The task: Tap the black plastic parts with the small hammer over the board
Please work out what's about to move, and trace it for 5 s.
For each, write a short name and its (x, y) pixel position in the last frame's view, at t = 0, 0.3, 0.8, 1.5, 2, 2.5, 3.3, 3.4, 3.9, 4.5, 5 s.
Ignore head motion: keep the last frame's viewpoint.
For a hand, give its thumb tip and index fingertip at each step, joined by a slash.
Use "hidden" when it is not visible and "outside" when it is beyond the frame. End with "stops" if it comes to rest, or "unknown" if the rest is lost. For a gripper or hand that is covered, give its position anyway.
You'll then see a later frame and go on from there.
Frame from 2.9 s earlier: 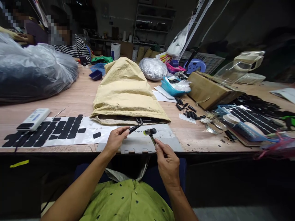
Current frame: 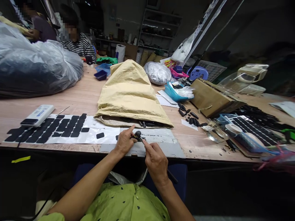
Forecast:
small hammer: (141, 139) (153, 138) (156, 142) (154, 143) (154, 143) (151, 142) (147, 142) (153, 140) (156, 136) (165, 146) (165, 146)
black plastic part: (134, 137) (137, 131) (130, 130) (136, 139) (136, 138) (137, 140) (137, 141) (137, 139) (138, 135) (139, 143) (140, 145)
left hand: (135, 139)/(138, 126) (134, 134)/(137, 131) (135, 133)/(132, 130) (135, 141)/(137, 139) (138, 140)/(138, 139) (138, 142)/(139, 140) (137, 143)/(139, 141) (137, 142)/(139, 140) (139, 132)/(138, 138) (142, 137)/(143, 144) (141, 142)/(142, 146)
right hand: (151, 147)/(144, 139) (157, 147)/(154, 138) (160, 150)/(157, 141) (157, 150)/(154, 142) (157, 149)/(153, 142) (156, 151)/(150, 142) (156, 149)/(149, 141) (158, 148)/(152, 140) (163, 144)/(157, 137) (141, 143)/(139, 140) (143, 144)/(139, 142)

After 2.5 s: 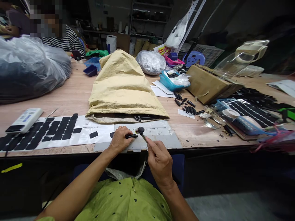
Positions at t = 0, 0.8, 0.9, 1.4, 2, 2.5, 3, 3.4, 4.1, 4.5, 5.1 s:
small hammer: (144, 138) (141, 138) (146, 135) (150, 131) (160, 140) (160, 140) (160, 140) (160, 140) (160, 140) (155, 135) (152, 132)
black plastic part: (131, 136) (131, 137) (131, 135) (132, 132) (132, 140) (133, 142) (137, 142) (143, 142) (137, 140) (136, 144) (127, 163)
left hand: (132, 138)/(133, 136) (132, 139)/(133, 137) (132, 138)/(133, 136) (132, 129)/(131, 135) (135, 133)/(136, 140) (134, 138)/(136, 143) (140, 142)/(141, 145) (145, 147)/(147, 147) (143, 145)/(143, 142) (141, 151)/(140, 147) (126, 168)/(127, 164)
right hand: (150, 146)/(144, 138) (150, 144)/(143, 137) (152, 142)/(146, 135) (158, 137)/(152, 131) (134, 140)/(132, 137) (135, 141)/(133, 139) (139, 140)/(133, 137) (139, 141)/(136, 141) (145, 138)/(145, 129) (154, 136)/(155, 131) (154, 136)/(154, 132)

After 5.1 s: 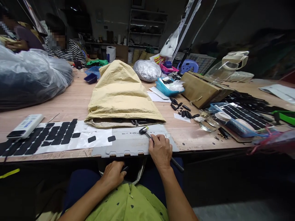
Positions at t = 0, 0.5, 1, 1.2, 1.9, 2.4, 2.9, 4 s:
small hammer: (149, 136) (149, 136) (148, 135) (149, 138) (145, 141) (140, 136) (147, 132) (150, 131)
black plastic part: hidden hidden (119, 120) (121, 122) (130, 137) (131, 137) (131, 136) (127, 138)
left hand: (124, 173)/(126, 169) (136, 173)/(137, 172) (117, 122)/(117, 120) (121, 125)/(121, 124) (131, 139)/(132, 137) (131, 140)/(132, 137) (131, 136)/(132, 136) (133, 140)/(133, 138)
right hand: (152, 140)/(152, 136) (152, 139)/(152, 136) (152, 140)/(152, 136) (152, 140)/(151, 139) (146, 146)/(145, 137) (143, 146)/(139, 135) (154, 142)/(149, 132) (154, 141)/(151, 132)

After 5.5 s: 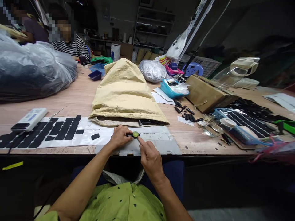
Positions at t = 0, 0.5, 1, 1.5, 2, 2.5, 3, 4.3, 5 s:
small hammer: (137, 138) (145, 137) (147, 131) stops
black plastic part: (130, 135) (133, 135) (134, 138) (127, 128) (134, 137) (134, 137) (133, 135) hidden hidden
left hand: (133, 137)/(134, 135) (133, 137)/(134, 135) (135, 141)/(135, 137) (130, 131)/(130, 129) (135, 139)/(135, 136) (136, 139)/(135, 137) (133, 136)/(135, 134) (129, 115)/(126, 114) (121, 116)/(124, 113)
right hand: (143, 146)/(138, 136) (149, 142)/(145, 133) (152, 134)/(148, 129) stops

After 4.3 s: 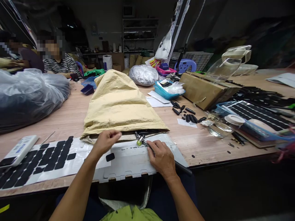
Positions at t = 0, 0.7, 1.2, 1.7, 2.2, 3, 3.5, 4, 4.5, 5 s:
small hammer: (146, 143) (146, 143) (145, 143) (145, 146) (134, 153) (149, 144) stops
black plastic part: hidden (118, 129) (126, 141) (126, 152) (125, 153) (126, 154) hidden hidden hidden hidden
left hand: (120, 131)/(118, 129) (115, 131)/(118, 127) (124, 144)/(125, 141) (127, 155)/(127, 150) (126, 156)/(127, 152) (127, 156)/(126, 152) (130, 192)/(131, 193) (118, 133)/(119, 134) (121, 128)/(117, 130) (119, 136)/(116, 136)
right hand: (150, 147)/(147, 141) (151, 146)/(147, 142) (151, 146)/(148, 142) (150, 148)/(148, 146) (142, 160)/(133, 151) (157, 150)/(150, 142) stops

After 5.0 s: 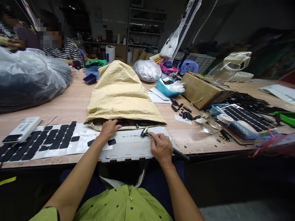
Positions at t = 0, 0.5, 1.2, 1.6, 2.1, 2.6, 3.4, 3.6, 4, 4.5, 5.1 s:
small hammer: (149, 134) (149, 135) (133, 144) (139, 142) (151, 135) (150, 135) (151, 135) (151, 135) (150, 138) (131, 142) (155, 135)
black plastic part: hidden hidden hidden hidden hidden hidden (106, 122) (123, 137) (128, 141) (122, 141) (127, 141)
left hand: (120, 125)/(117, 125) (129, 143)/(129, 139) (127, 142)/(129, 141) (127, 143)/(128, 141) (130, 145)/(129, 141) (117, 171)/(118, 168) (110, 123)/(107, 124) (122, 138)/(120, 136) (126, 144)/(127, 140) stops
right hand: (155, 139)/(150, 132) (154, 138)/(151, 133) (142, 149)/(135, 141) (145, 146)/(140, 139) (156, 138)/(152, 133) (155, 138)/(152, 133) (155, 138)/(152, 133) (155, 138)/(152, 133) (152, 143)/(148, 134) (139, 148)/(133, 140) (160, 138)/(156, 133)

